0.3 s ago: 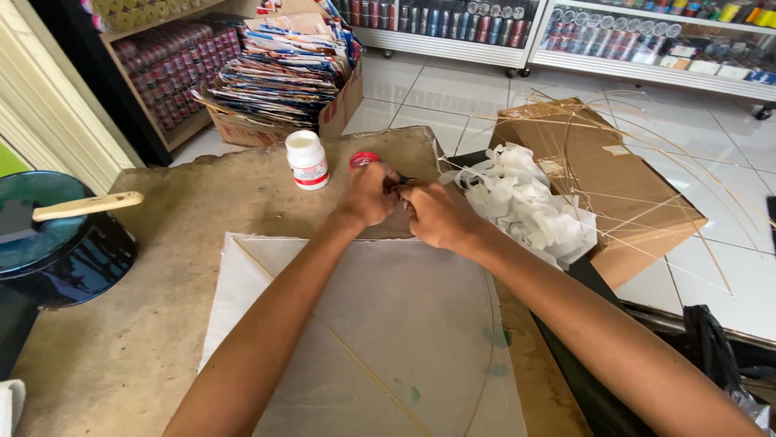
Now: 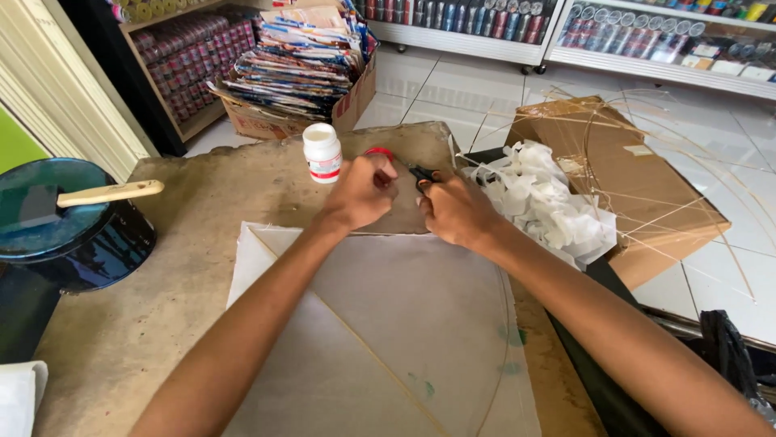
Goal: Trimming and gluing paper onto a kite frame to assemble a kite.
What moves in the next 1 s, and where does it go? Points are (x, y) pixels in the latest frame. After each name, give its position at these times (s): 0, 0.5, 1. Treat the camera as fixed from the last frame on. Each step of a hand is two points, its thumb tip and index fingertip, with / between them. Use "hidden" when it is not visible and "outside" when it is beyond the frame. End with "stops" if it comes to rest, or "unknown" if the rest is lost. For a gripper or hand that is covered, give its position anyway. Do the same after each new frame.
left hand: (395, 188)/(398, 177) (332, 233)/(326, 235) (322, 335)/(325, 332)
right hand: (420, 202)/(424, 198) (413, 246)/(406, 240) (361, 316)/(356, 307)

